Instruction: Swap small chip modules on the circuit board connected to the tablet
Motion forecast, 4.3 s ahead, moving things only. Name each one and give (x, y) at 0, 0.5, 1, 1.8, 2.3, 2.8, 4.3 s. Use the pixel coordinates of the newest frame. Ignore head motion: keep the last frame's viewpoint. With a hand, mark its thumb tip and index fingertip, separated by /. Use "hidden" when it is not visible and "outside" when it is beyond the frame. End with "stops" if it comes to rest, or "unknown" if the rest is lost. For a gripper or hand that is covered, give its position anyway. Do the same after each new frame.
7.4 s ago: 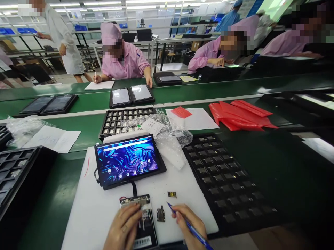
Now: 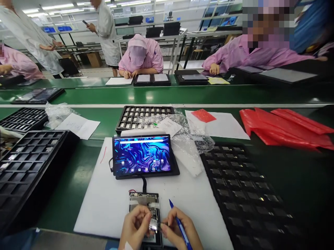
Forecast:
blue pen: (180, 225) (181, 226) (183, 229) (184, 227) (183, 227) hidden (176, 210)
small card-slot circuit module: (153, 225) (157, 226) (157, 225) (158, 223) (162, 229) (161, 226) (162, 200)
left hand: (152, 213)/(150, 219) (153, 217)/(153, 223) (153, 217)/(151, 223) (154, 216)/(150, 222) (156, 229)/(153, 221) (159, 246)/(161, 232) (148, 206)/(154, 205)
right hand: (158, 226)/(171, 227) (159, 224)/(171, 230) (162, 221)/(167, 228) (165, 223)/(170, 230) (166, 227)/(170, 231) unknown

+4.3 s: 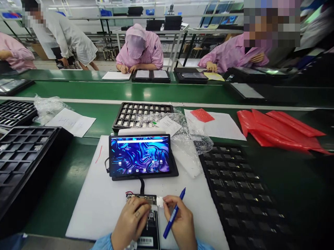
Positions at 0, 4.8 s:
blue pen: (174, 212) (177, 205)
left hand: (146, 209)/(152, 208) (144, 204)/(145, 210)

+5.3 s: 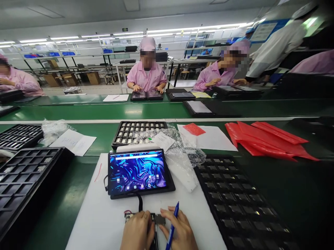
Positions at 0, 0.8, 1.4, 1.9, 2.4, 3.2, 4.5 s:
blue pen: (173, 226) (179, 225) (191, 230) (202, 234) (213, 240) outside outside
small card-slot circuit module: (160, 219) (160, 220) (159, 232) (159, 243) (168, 241) hidden (167, 239)
left hand: (145, 221)/(149, 225) (146, 222)/(155, 210) unknown
right hand: (164, 222)/(160, 215) (164, 226)/(166, 227) unknown

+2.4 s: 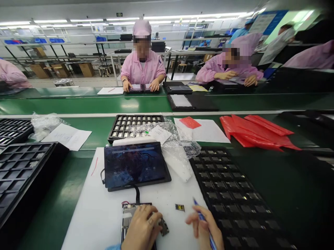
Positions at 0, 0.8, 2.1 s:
blue pen: (205, 224) (185, 233) (181, 235)
left hand: (156, 223)/(162, 218) (164, 242)/(167, 234) (110, 200)/(114, 198)
right hand: (200, 216)/(190, 211) (168, 212)/(173, 227) (165, 227)/(167, 221)

